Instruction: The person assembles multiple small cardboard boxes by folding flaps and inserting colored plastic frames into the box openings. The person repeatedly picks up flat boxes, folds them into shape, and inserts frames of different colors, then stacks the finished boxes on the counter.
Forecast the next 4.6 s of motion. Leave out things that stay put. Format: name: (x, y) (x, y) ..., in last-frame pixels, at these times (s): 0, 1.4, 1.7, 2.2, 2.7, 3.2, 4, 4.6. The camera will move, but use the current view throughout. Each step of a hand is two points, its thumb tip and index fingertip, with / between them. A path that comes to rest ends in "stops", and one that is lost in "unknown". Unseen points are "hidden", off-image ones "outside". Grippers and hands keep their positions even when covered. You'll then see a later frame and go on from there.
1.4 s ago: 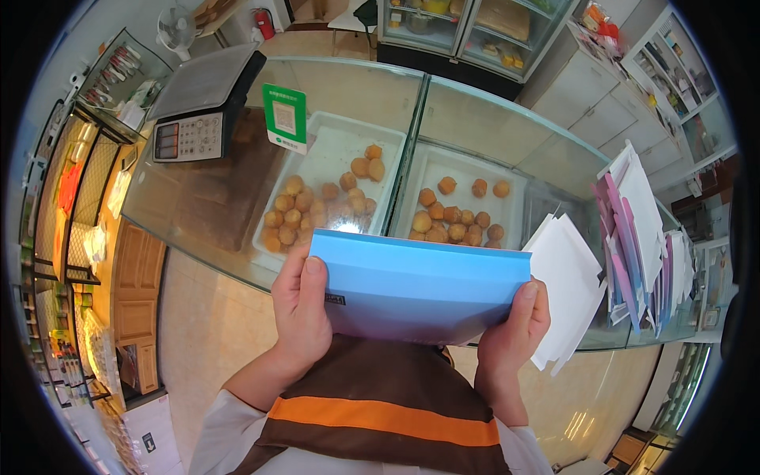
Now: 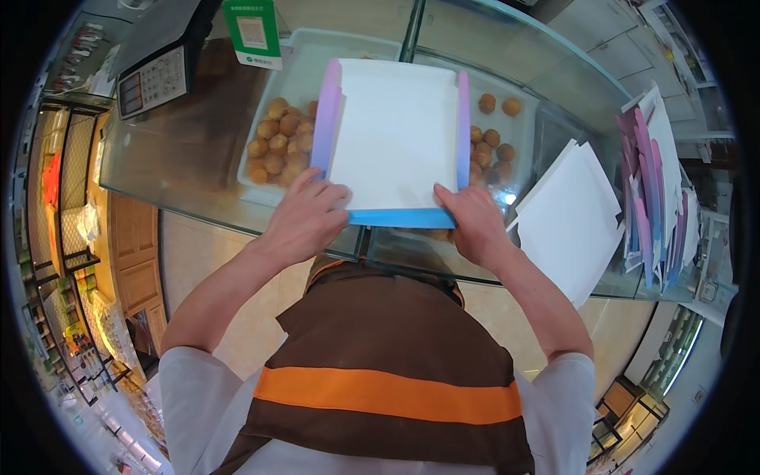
pink and blue cardboard box: (393, 145) (402, 93) (413, 160) (412, 193) (409, 203) (404, 211) (424, 200) (399, 178)
left hand: (341, 227)/(338, 223) (232, 174)/(263, 110) (278, 120)/(290, 81) (290, 143)/(284, 113) (289, 164)/(287, 157) (278, 168)/(293, 152) (289, 250)/(295, 242) (336, 249)/(338, 242)
right hand: (462, 219)/(436, 188) (529, 119)/(501, 102) (525, 150)/(498, 123) (539, 193)/(537, 183) (525, 191)/(524, 196) (502, 211)/(507, 188) (523, 260)/(525, 253) (457, 233)/(448, 218)

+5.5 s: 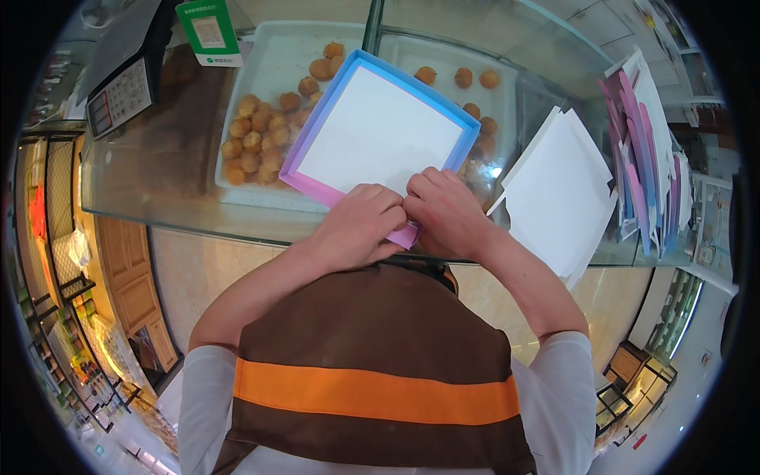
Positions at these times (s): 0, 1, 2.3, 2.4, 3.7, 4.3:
pink and blue cardboard box: (380, 140) (388, 144) outside outside (243, 12) (243, 12)
pink and blue cardboard box: (558, 194) (558, 194) (558, 193) (557, 194) (465, 127) (420, 176)
left hand: (395, 247)/(395, 227) (394, 247)/(389, 232) (285, 18)/(281, 20) (278, 16)/(273, 17) (330, 68)/(384, 55) (276, 141)/(281, 92)
right hand: (423, 220)/(419, 216) (416, 249)/(420, 246) (479, 198)/(501, 180) (486, 196)/(512, 180) (617, 187)/(590, 132) (602, 184)/(574, 160)

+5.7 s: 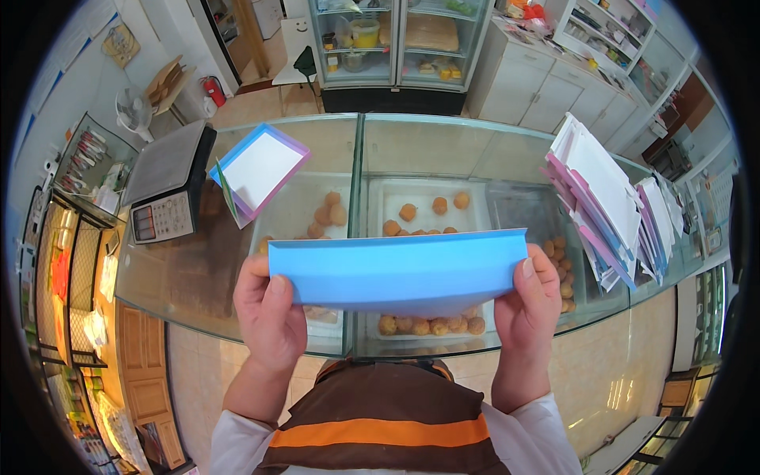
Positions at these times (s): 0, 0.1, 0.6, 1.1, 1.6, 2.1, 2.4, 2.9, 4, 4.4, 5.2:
pink and blue cardboard box: (398, 273) (398, 273) (390, 274) (392, 271) (394, 263) (396, 252) (400, 217) (376, 296) (385, 307) (383, 308) (383, 278)
left hand: (275, 279)/(284, 266) (293, 286)/(296, 282) (343, 331)/(347, 325) (347, 340)/(345, 336) (428, 335)/(429, 329) (416, 328)/(418, 319) (295, 260)/(324, 243) (306, 258)/(298, 227) (300, 274)/(310, 275) (299, 282)/(309, 284) (334, 333)/(337, 328)
right hand: (525, 261)/(502, 250) (507, 277)/(490, 268) (438, 333)/(433, 331) (456, 326)/(425, 307) (452, 330)/(439, 299) (429, 333)/(432, 312) (486, 253)/(478, 237) (444, 268)/(435, 247) (462, 281)/(456, 271) (459, 293)/(445, 288) (443, 331)/(415, 314)

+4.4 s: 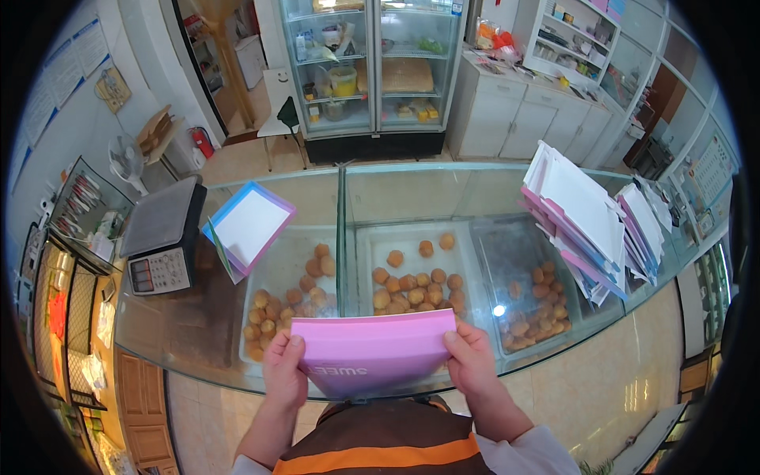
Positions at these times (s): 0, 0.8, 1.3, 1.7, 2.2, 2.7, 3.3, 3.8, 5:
pink and blue cardboard box: (374, 351) (374, 324) (382, 306) (385, 305) (389, 300) (335, 213) (253, 216) stops
pink and blue cardboard box: (578, 202) (578, 202) (578, 202) (578, 202) (578, 202) (578, 202) (578, 202) (576, 204) (355, 283)
left hand: (294, 333)/(304, 334) (331, 377)/(334, 373) (416, 362)/(417, 353) (421, 362)/(422, 357) (369, 351)/(370, 341) (327, 342)/(312, 326) (322, 345)/(312, 333) (319, 343)/(309, 329) (404, 350)/(385, 343)
right hand: (444, 332)/(430, 329) (436, 367)/(407, 355) (435, 352)/(414, 324) (438, 353)/(429, 328) (433, 357)/(433, 352) (363, 273)/(358, 268) (328, 278)/(325, 257) (567, 222)/(569, 215) (428, 346)/(431, 324)

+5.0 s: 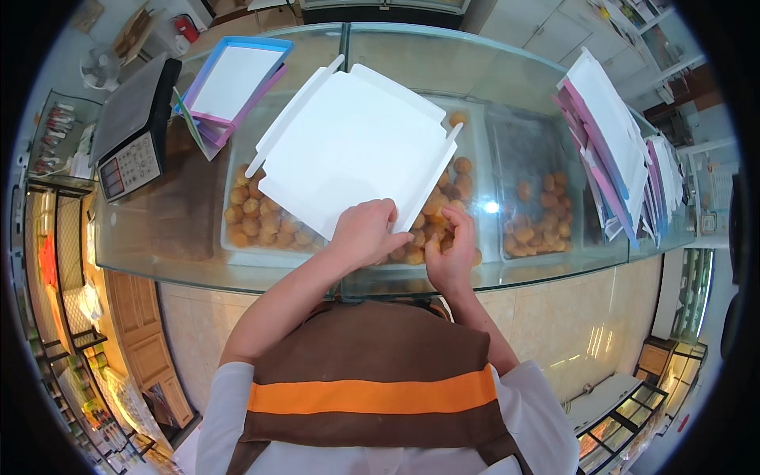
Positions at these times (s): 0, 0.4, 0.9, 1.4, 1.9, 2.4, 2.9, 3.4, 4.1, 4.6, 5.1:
pink and blue cardboard box: (354, 152) (355, 152) (355, 154) (359, 152) (455, 133) (364, 71) (378, 209) (371, 237) (383, 242) (401, 192) (382, 195)
left hand: (406, 240)/(385, 228) (403, 239)/(385, 225) (401, 240)/(380, 226) (392, 227)/(379, 224) (361, 212)/(369, 197) (139, 128)/(161, 77) (233, 165)/(280, 149) (228, 241)/(230, 231) (237, 239)/(243, 231) (193, 209)/(212, 167) (333, 262)/(338, 257)
right hand: (434, 237)/(442, 211) (432, 241)/(436, 219) (430, 241)/(434, 219) (430, 238)/(432, 218) (383, 194)/(371, 164) (522, 159)/(472, 118) (502, 160)/(462, 145) (542, 211)/(521, 208) (501, 232)/(499, 239) (578, 195)/(542, 187) (446, 262)/(440, 259)

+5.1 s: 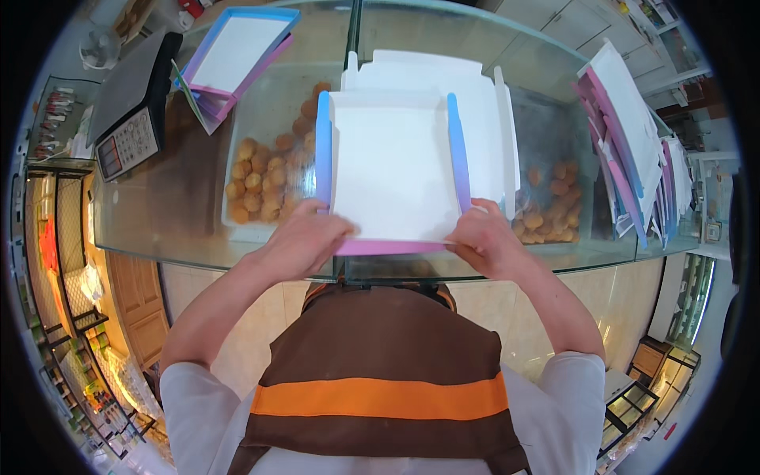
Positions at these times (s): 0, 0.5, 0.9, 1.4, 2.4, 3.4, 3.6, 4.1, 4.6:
pink and blue cardboard box: (392, 172) (392, 157) (390, 146) (387, 144) (376, 217) (381, 217) (367, 220) (368, 201) (370, 187)
left hand: (338, 242)/(342, 237) (336, 237)/(343, 230) (426, 231)/(426, 225) (413, 225)/(410, 222) (267, 185)/(259, 159) (256, 209)/(269, 197) (232, 225)/(244, 215) (315, 264)/(318, 258) (370, 259)/(368, 254)
right hand: (455, 246)/(449, 243) (458, 229)/(436, 195) (458, 222)/(446, 184) (427, 239)/(438, 207) (498, 179)/(484, 162) (493, 205)/(470, 189) (492, 232)/(470, 213) (429, 254)/(410, 244) (441, 237)/(408, 214)

